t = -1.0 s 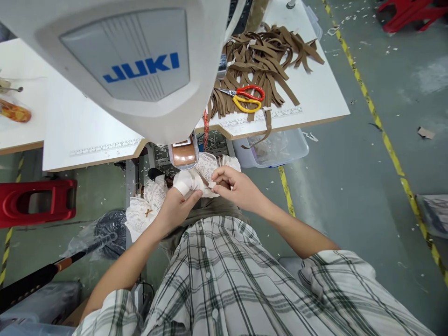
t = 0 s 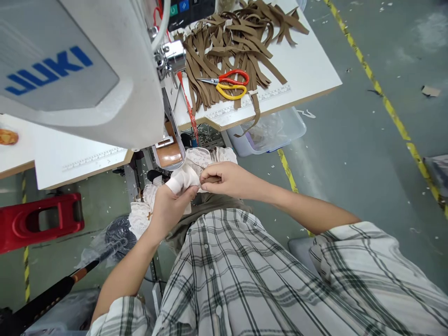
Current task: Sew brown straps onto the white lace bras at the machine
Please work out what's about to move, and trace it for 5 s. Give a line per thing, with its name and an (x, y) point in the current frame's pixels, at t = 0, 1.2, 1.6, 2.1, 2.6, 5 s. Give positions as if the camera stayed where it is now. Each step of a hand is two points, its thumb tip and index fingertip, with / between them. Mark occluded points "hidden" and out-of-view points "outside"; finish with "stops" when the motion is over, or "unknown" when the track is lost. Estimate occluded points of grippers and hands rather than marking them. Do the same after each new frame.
white lace bra: (196, 172) (167, 179) (175, 174) (172, 173) (176, 170) (181, 166)
left hand: (198, 186)/(194, 191) (169, 212)/(138, 171) (175, 188)/(173, 167) (176, 186)/(171, 159) (180, 182)/(173, 157) (180, 175)/(165, 152)
right hand: (205, 186)/(206, 188) (176, 161)/(183, 159) (173, 160)/(183, 155) (173, 152)/(171, 155) (175, 151)/(171, 154) unknown

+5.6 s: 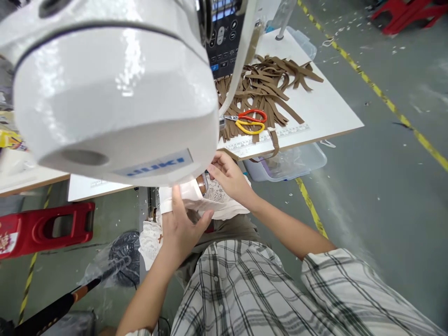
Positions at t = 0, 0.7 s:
white lace bra: (206, 198) (232, 213)
left hand: (208, 208)/(176, 182) (223, 239)/(227, 226)
right hand: (209, 165)/(206, 160) (223, 233)/(229, 239)

